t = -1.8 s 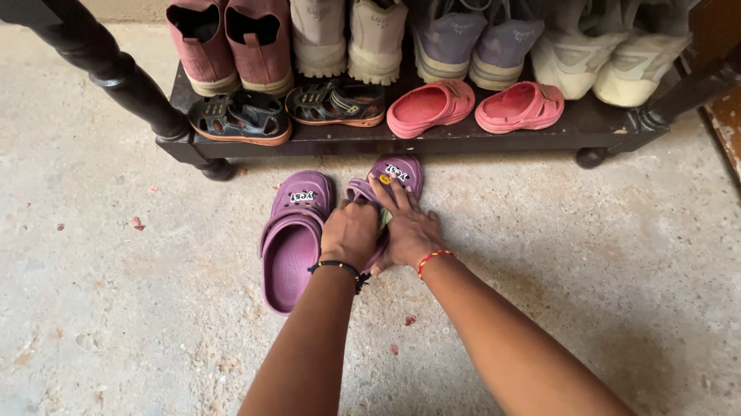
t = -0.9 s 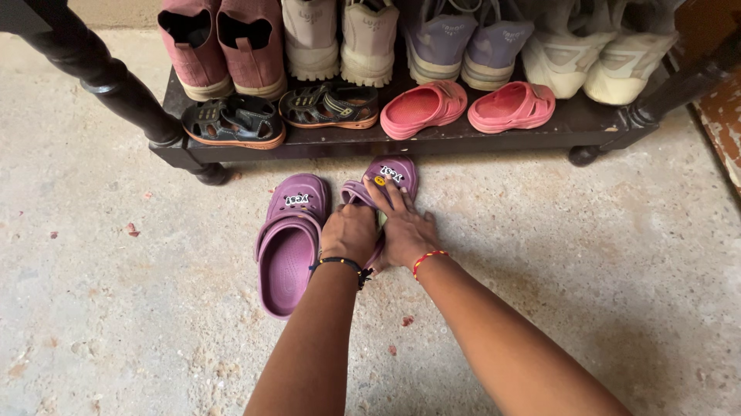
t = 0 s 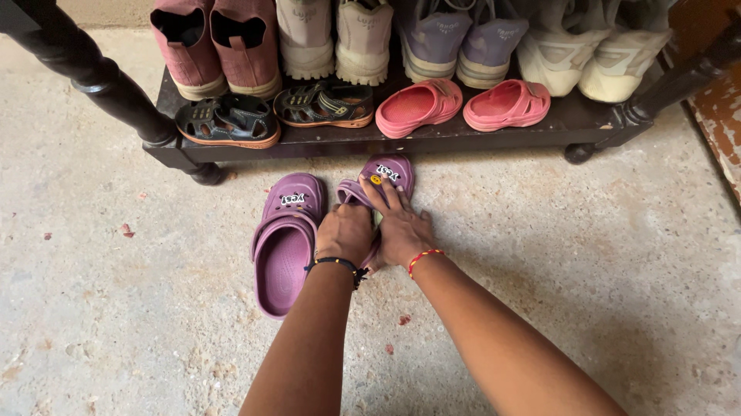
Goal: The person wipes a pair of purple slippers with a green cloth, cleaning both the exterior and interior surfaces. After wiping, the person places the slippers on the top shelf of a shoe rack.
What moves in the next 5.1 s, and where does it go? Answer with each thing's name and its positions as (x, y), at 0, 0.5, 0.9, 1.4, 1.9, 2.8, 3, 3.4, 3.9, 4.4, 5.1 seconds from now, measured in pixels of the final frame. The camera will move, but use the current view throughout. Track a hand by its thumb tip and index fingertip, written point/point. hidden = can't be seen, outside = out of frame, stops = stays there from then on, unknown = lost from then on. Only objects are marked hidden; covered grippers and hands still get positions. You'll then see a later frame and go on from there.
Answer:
green cloth: (376, 218) (377, 219) (373, 222) (368, 249) (365, 252) (363, 258) (371, 211) (370, 233) (359, 262) (372, 225) (364, 236)
left hand: (364, 222)/(362, 223) (364, 223)/(362, 223) (371, 237)/(359, 232) (366, 247)/(359, 236) (362, 249)/(357, 234) (360, 252)/(356, 240) (364, 220)/(356, 217) (365, 238)/(366, 222) (365, 245)/(360, 237) (370, 233)/(363, 223) (363, 232)/(348, 226)
right hand: (377, 260)/(363, 175) (374, 266)/(363, 176) (371, 275)/(363, 176) (372, 278)/(362, 177) (372, 277)/(363, 178) (374, 278)/(363, 178) (373, 279)/(365, 176) (372, 277)/(363, 177) (375, 269)/(361, 174) (371, 278)/(363, 177) (380, 269)/(363, 178)

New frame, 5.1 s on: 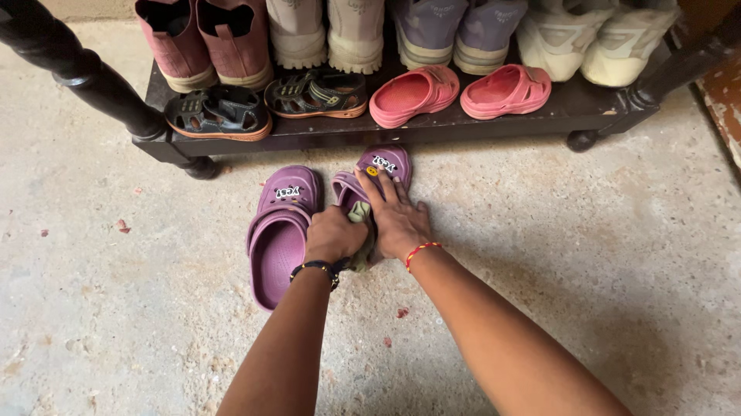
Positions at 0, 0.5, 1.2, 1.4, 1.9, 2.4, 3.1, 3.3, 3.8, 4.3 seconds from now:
purple clog slipper: (281, 233) (281, 233) (281, 233) (281, 233) (277, 228) (280, 225) (175, 303) (35, 375) hidden hidden
purple clog slipper: (365, 191) (366, 192) (361, 208) (358, 210) (360, 200) (368, 205) (276, 189) (174, 187) hidden hidden
green cloth: (361, 229) (360, 232) (265, 179) (226, 203) (213, 273) stops
left hand: (361, 225)/(346, 219) (354, 228)/(349, 208) (281, 192)/(268, 182) (241, 214)/(212, 203) (288, 237)/(264, 229) (316, 242)/(297, 239) (215, 223)/(184, 213) (89, 220)/(49, 203) unknown
right hand: (378, 261)/(360, 171) (378, 265)/(360, 171) (356, 255)/(362, 171) (350, 238)/(361, 169) (325, 217)/(344, 210) (337, 247)/(340, 247) (214, 259)/(244, 246) (97, 284)/(149, 256) unknown

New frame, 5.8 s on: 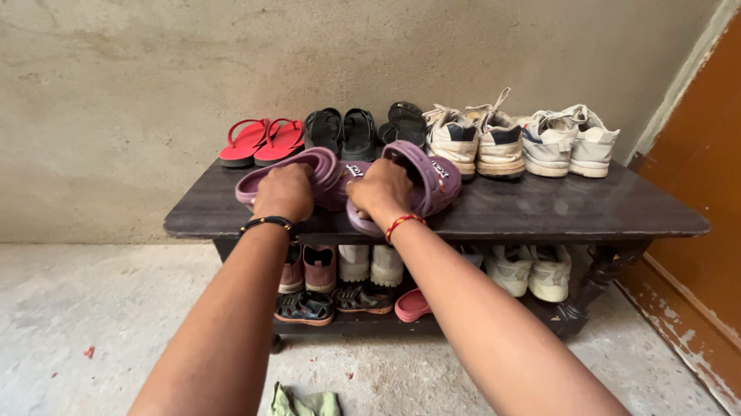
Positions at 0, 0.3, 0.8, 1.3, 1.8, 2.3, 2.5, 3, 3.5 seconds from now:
purple clog slipper: (412, 187) (401, 189) (413, 181) (421, 316) hidden hidden hidden hidden hidden
left hand: (299, 188)/(313, 178) (291, 184)/(302, 173) (283, 188)/(291, 173) (284, 192)/(288, 175) (288, 192)/(288, 168) (296, 199)/(278, 171) (291, 191)/(278, 171) (297, 183)/(283, 165) (297, 184)/(282, 161)
right hand: (352, 187)/(363, 198) (351, 227)/(372, 213) (351, 218)/(361, 197) (393, 176)/(398, 167) (349, 191)/(350, 161) (337, 200)/(329, 160) (327, 198)/(324, 152) (318, 198)/(319, 151) (317, 199)/(315, 156)

